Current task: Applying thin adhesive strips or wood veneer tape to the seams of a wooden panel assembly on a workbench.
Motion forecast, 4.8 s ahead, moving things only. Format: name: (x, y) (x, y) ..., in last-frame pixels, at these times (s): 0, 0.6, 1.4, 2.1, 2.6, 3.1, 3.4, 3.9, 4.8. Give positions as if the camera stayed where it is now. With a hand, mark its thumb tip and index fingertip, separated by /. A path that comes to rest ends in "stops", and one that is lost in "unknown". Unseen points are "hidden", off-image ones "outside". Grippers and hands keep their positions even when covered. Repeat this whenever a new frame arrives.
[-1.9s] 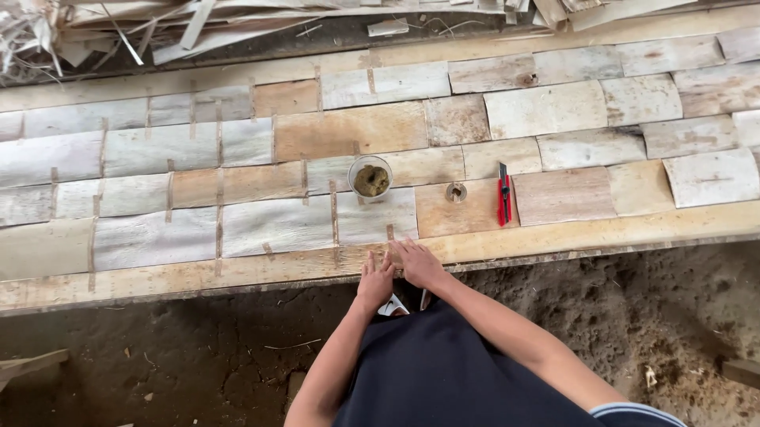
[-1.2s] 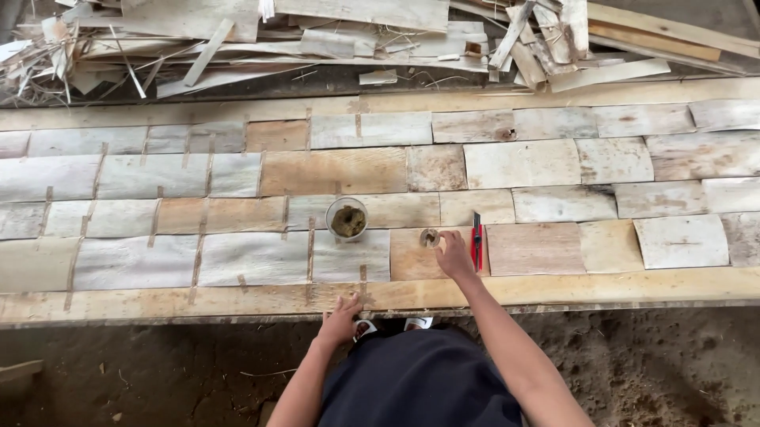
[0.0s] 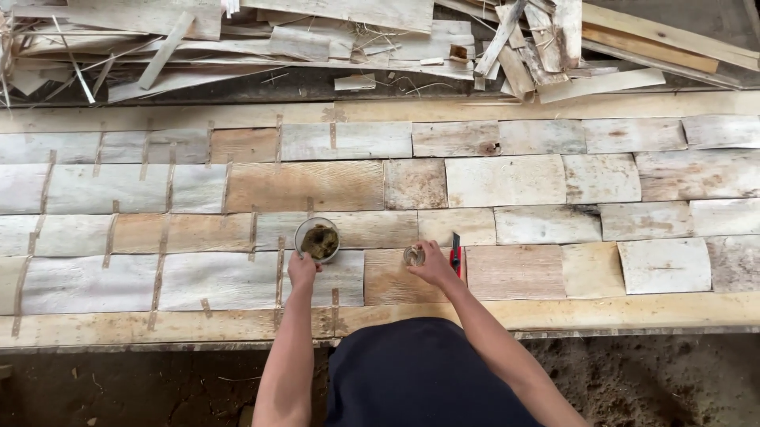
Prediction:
clear plastic cup with brown sponge: (317, 240) (357, 237) (353, 231) (372, 229) stops
small roll of brown veneer tape: (414, 255) (407, 257) (407, 257) (407, 257) (409, 259) (393, 260) (381, 252) (387, 248) (380, 251)
left hand: (308, 253)/(310, 256) (342, 247)/(339, 242) (342, 248)/(345, 250) (361, 242)/(355, 241) (358, 270)/(364, 266) (397, 275)/(387, 243) (385, 262)/(376, 247) (362, 249)/(380, 248) (384, 261)/(378, 249)
right hand: (407, 272)/(415, 248) (400, 245)/(409, 240) (388, 157)/(390, 162) (429, 205)/(430, 201) (410, 257)/(411, 251) (394, 259)/(391, 252) (396, 252)/(386, 238) (381, 263)/(381, 234) (385, 255)/(386, 238)

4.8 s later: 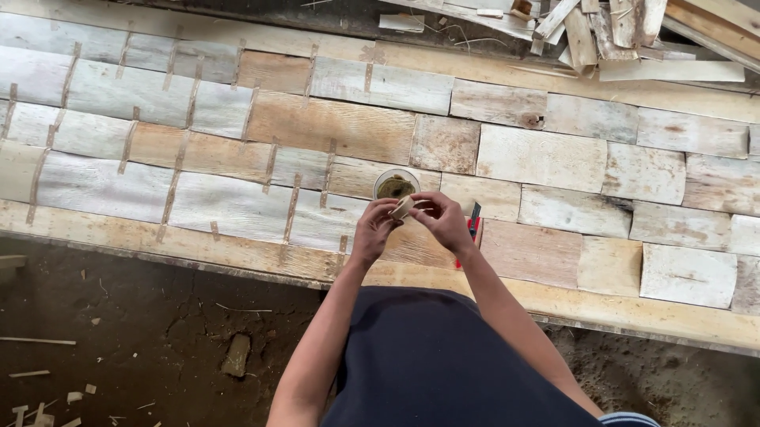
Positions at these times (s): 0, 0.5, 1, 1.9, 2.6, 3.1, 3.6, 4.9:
small roll of brown veneer tape: (401, 209) (399, 212) (396, 215) (400, 228) (398, 235) (394, 236) (392, 238) (398, 243)
left hand: (404, 220)/(400, 206) (400, 227)/(398, 217) (390, 216)/(390, 198) (394, 223)/(409, 210) (402, 227)/(412, 221) (403, 233)/(406, 226) (400, 232)/(408, 223) (405, 239)/(408, 230)
right hand: (407, 213)/(411, 196) (405, 214)/(409, 204) (409, 210)/(410, 194) (408, 215)/(411, 213) (405, 219)/(414, 196) (414, 209)/(430, 185) (434, 194)/(437, 191) (417, 210)/(420, 203)

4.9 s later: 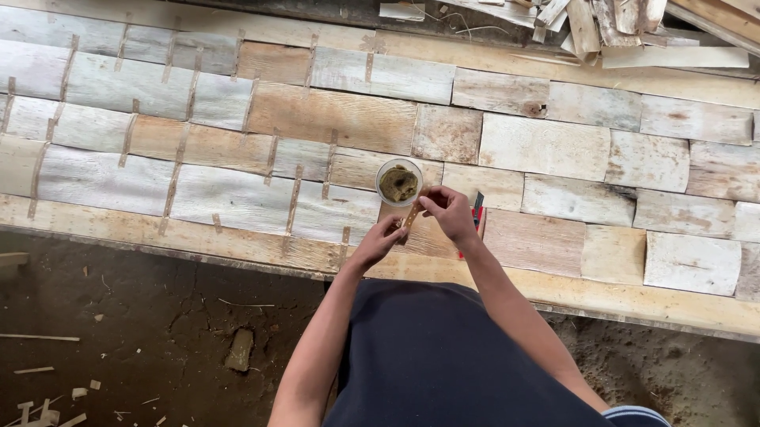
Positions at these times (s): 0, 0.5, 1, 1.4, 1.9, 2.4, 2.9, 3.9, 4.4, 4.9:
small roll of brown veneer tape: (400, 232) (401, 232) (401, 230) (400, 233) (396, 229) (394, 229) (395, 231) (380, 230) stops
perforated brown tape strip: (413, 212) (419, 190) (411, 196) (411, 203) (411, 201) (410, 199) (403, 193) (459, 192) (396, 219) (386, 208)
left hand: (408, 229)/(410, 220) (410, 234)/(411, 215) (406, 228)/(408, 213) (406, 229)/(407, 215) (402, 226)/(404, 214) (402, 223)/(406, 218) (399, 222)/(408, 219) (387, 243)/(381, 220) (399, 201)/(408, 201) (352, 189)/(356, 184)
right hand: (419, 199)/(422, 192) (404, 214)/(408, 208) (405, 218)/(410, 212) (400, 226)/(404, 215) (404, 223)/(405, 215) (401, 222)/(403, 211) (397, 222)/(404, 211) (441, 197)/(444, 191) (396, 245)/(401, 245) (416, 224)/(416, 222)

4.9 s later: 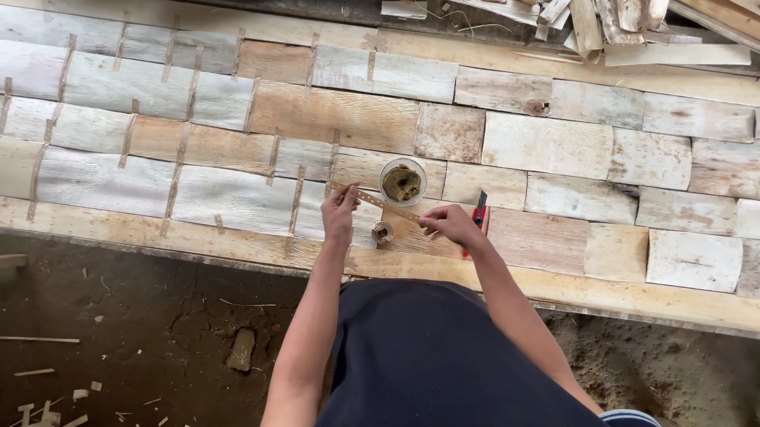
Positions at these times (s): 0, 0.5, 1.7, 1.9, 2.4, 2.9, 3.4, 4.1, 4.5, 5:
perforated brown tape strip: (388, 208) (384, 198) (414, 109) (414, 114) (413, 117) (410, 145) (366, 187) (364, 192) (362, 191) (363, 181)
left hand: (355, 188)/(358, 183) (339, 191)/(336, 187) (394, 158)/(391, 158) (401, 162)/(400, 161) (397, 153)/(395, 159) (391, 172)/(388, 170) (397, 207)/(404, 205) (411, 222)/(409, 186) (413, 222)/(408, 185) (416, 220)/(413, 181)
right hand: (419, 223)/(418, 221) (428, 207)/(430, 200) (430, 64)/(430, 57) (423, 69)/(422, 64) (430, 78)/(429, 76) (426, 121)/(432, 118) (410, 174)/(416, 172) (419, 186)/(415, 188) (413, 190)/(411, 196) (416, 190)/(413, 197)

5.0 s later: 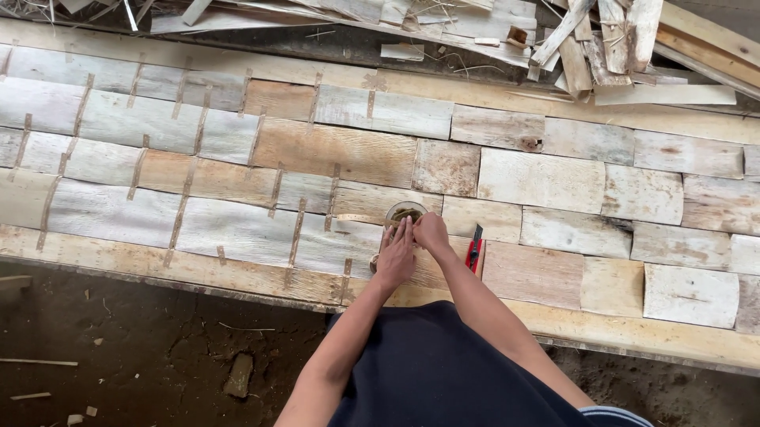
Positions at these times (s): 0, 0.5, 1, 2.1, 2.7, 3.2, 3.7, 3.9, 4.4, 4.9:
perforated brown tape strip: (362, 219) (365, 219) (377, 219) (416, 225) (424, 225) (440, 218) (412, 224) (404, 225) (388, 200) (351, 193)
left hand: (413, 258)/(410, 220) (406, 254)/(404, 221) (404, 253)/(406, 216) (402, 251)/(404, 213) (404, 251)/(405, 214) (392, 239)/(397, 217) (411, 223)/(416, 216) (404, 226)/(405, 217) (376, 214)/(373, 186) (355, 192)/(343, 165)
right hand: (413, 229)/(410, 235) (416, 230)/(411, 236) (417, 231)/(415, 234) (431, 221)/(431, 225) (438, 222)/(440, 224) (463, 217)/(457, 220) (419, 230)/(420, 230) (409, 231)/(411, 230) (405, 198)/(402, 196) (359, 199)/(361, 191)

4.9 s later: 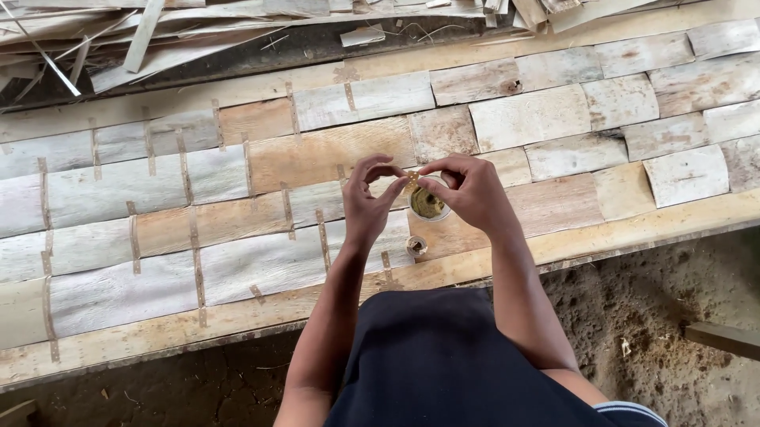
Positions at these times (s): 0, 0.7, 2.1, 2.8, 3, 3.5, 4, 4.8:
perforated brown tape strip: (410, 181) (421, 185) (437, 117) (410, 135) stops
left hand: (411, 179)/(392, 158) (412, 207)/(403, 176) (431, 181)/(415, 157) (415, 176)/(405, 168) (414, 178)/(409, 173) stops
right hand: (421, 184)/(421, 176) (432, 179)/(431, 173) (450, 70)/(448, 67) (403, 95)/(404, 93) (401, 101)/(401, 101) stops

